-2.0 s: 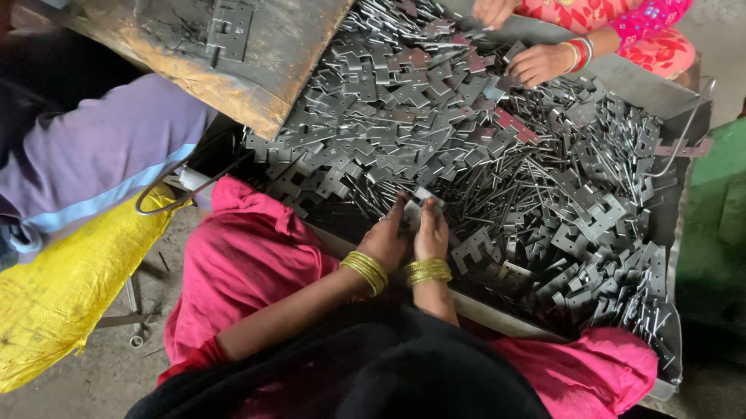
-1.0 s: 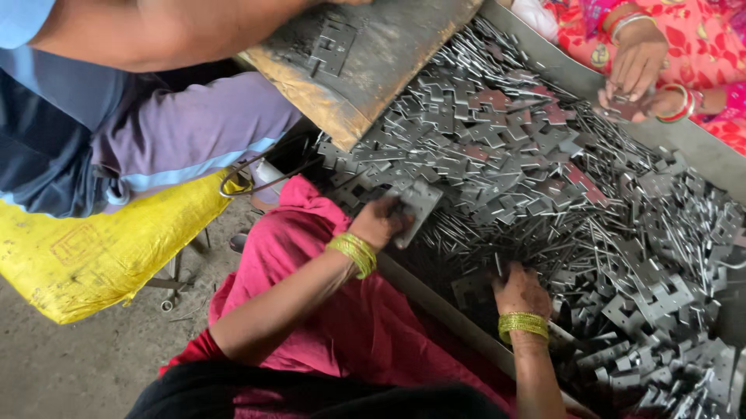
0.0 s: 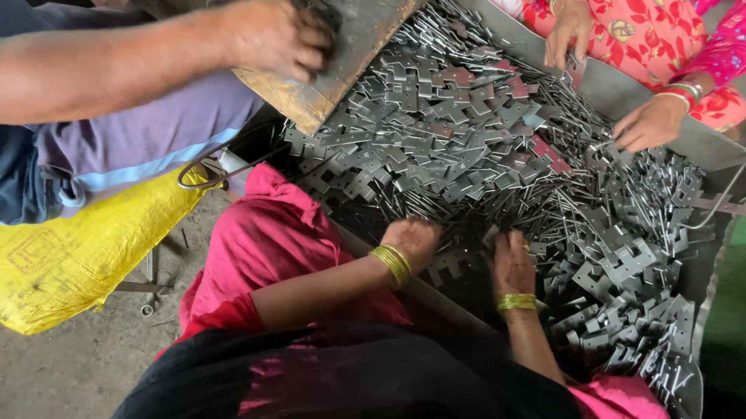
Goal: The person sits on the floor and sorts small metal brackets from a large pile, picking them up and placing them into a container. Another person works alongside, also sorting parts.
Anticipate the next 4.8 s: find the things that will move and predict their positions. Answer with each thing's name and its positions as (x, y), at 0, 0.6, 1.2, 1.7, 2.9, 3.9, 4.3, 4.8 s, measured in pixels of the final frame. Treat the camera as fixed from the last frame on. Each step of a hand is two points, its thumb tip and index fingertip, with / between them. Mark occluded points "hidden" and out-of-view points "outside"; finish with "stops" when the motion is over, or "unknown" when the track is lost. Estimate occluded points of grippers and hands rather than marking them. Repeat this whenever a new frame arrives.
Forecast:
steel hinge: (493, 239) (509, 268) (485, 259) (429, 238) (304, 36) (304, 36) hidden hidden
steel hinge: hidden hidden hidden hidden (486, 225) (466, 227) (453, 243) (403, 217)
left hand: (427, 244)/(424, 241) (428, 204)/(430, 197) (462, 287)/(468, 271) (424, 242)/(424, 226) (446, 226)/(444, 220) (374, 214)/(375, 203) (430, 233)/(430, 219) (389, 225)/(388, 205)
right hand: (489, 254)/(493, 241) (510, 259)/(507, 257) (490, 259)/(466, 250) (529, 295)/(532, 291) (485, 233)/(487, 223) (452, 226)/(466, 223) (481, 230)/(464, 224) (461, 261)/(461, 242)

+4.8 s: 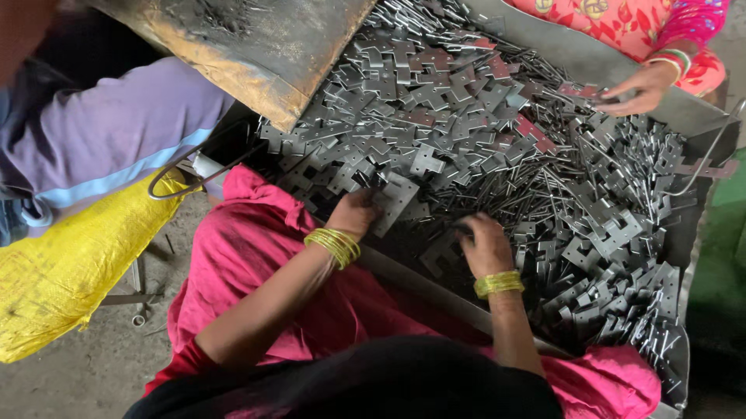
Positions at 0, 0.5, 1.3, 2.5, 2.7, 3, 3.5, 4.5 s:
steel hinge: (394, 200) (359, 175) (284, 39) hidden hidden hidden hidden hidden
steel hinge: hidden hidden (450, 226) (426, 223) (413, 210) (336, 85) (319, 64) (279, 13)
steel hinge: hidden hidden hidden hidden hidden (455, 237) (460, 233) (469, 226)
left hand: (381, 209)/(378, 189) (348, 183)/(348, 163) (393, 159)/(397, 158) (412, 228)/(413, 208) (405, 212)/(401, 193) (330, 100)/(320, 80) (285, 17)/outside (383, 185)/(385, 182)
right hand: (455, 240)/(454, 221) (463, 258)/(455, 237) (441, 230)/(453, 227) (515, 276)/(513, 272) (505, 260)/(512, 254) (457, 239)/(473, 211) (448, 254)/(442, 244) (448, 233)/(455, 224)

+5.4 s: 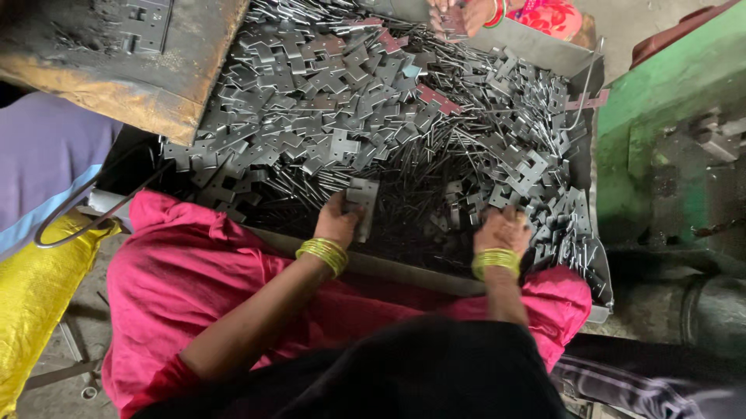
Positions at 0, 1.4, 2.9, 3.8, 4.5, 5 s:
steel hinge: (360, 207) (274, 177) (153, 35) (153, 35) hidden hidden
steel hinge: hidden (436, 191) (395, 212) (351, 199) (232, 79) (151, 37)
left hand: (361, 209)/(358, 192) (266, 185)/(268, 164) (327, 181)/(328, 163) (346, 206)/(339, 186) (223, 98)/(213, 68) (247, 111)/(246, 91)
right hand: (487, 231)/(485, 219) (450, 184)/(443, 177) (399, 203)/(393, 194) (462, 220)/(458, 215) (398, 211)/(402, 206) (343, 198)/(362, 181)

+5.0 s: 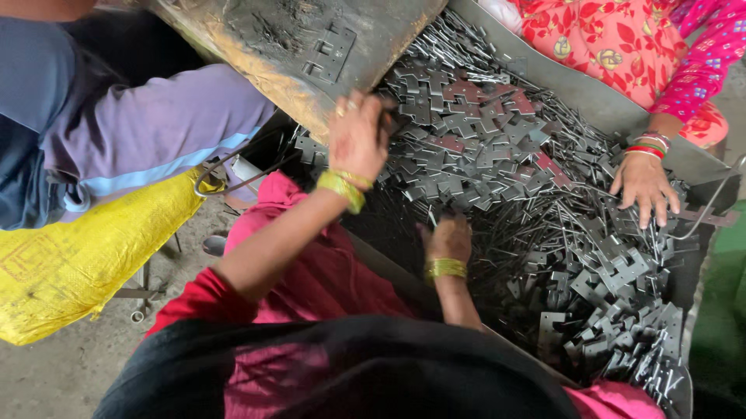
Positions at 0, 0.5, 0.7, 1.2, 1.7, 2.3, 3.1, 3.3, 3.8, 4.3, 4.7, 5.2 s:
steel hinge: hidden (489, 267) (462, 265) (448, 242) (417, 221) (347, 42) (324, 48) (324, 48) (324, 48) (324, 48) hidden hidden
steel hinge: hidden hidden hidden hidden (533, 282) (540, 281) (476, 253) (475, 258) (418, 231) (405, 200) (366, 174) (364, 117)
left hand: (376, 127)/(383, 110) (451, 195)/(453, 187) (457, 213)/(462, 197) (437, 249)/(442, 228) (409, 227)/(409, 211) (344, 52)/(331, 34) (461, 276)/(468, 273) (455, 295)/(468, 289) (406, 235)/(414, 225) (386, 206)/(391, 192) (353, 180)/(358, 176) (346, 129)/(345, 116)
right hand: (420, 227)/(444, 217) (488, 257)/(489, 254) (485, 249)/(478, 236) (491, 252)/(496, 264) (535, 267)/(537, 270) (525, 276)/(534, 271) (501, 249)/(454, 232) (491, 251)/(469, 238) (508, 282)/(517, 271) (532, 288)/(536, 289) (541, 284)/(542, 278) (533, 266)/(544, 252)

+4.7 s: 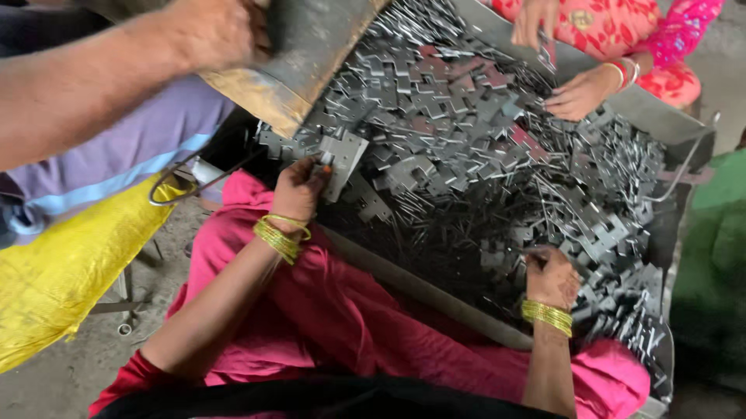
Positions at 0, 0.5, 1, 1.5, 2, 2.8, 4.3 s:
steel hinge: (340, 163) (333, 104) (266, 28) (266, 28) (266, 28) hidden hidden
steel hinge: hidden hidden (532, 258) (503, 257) (470, 250) (440, 246) (297, 37)
left hand: (327, 171)/(332, 166) (314, 118)/(313, 104) (374, 178)/(385, 169) (399, 194)/(403, 191) (382, 220)/(380, 216) (436, 247)/(425, 221) (277, 55)/(271, 36)
right hand: (526, 257)/(526, 251) (516, 240)/(526, 225) (557, 264)/(551, 260) (497, 240)/(493, 237) (457, 261)/(464, 255) (468, 231)/(446, 236) (546, 242)/(552, 248)

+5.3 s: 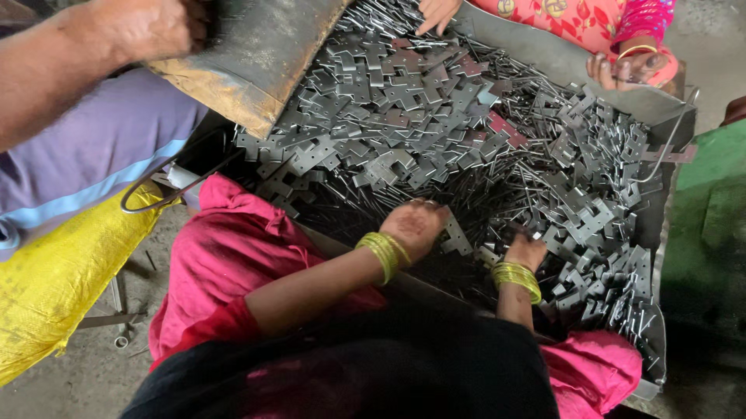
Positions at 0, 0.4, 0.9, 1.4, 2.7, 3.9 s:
steel hinge: hidden (525, 233) (497, 257) (440, 250) (351, 210) (228, 24)
left hand: (441, 222)/(435, 226) (426, 217)/(438, 201) (388, 209)/(385, 194) (398, 215)/(391, 221) (341, 218)/(351, 193) (429, 229)/(429, 224)
right hand: (511, 223)/(504, 227) (513, 236)/(526, 234) (513, 237)/(507, 232) (453, 236)/(450, 226) (519, 260)/(516, 237) (481, 245)/(481, 248)

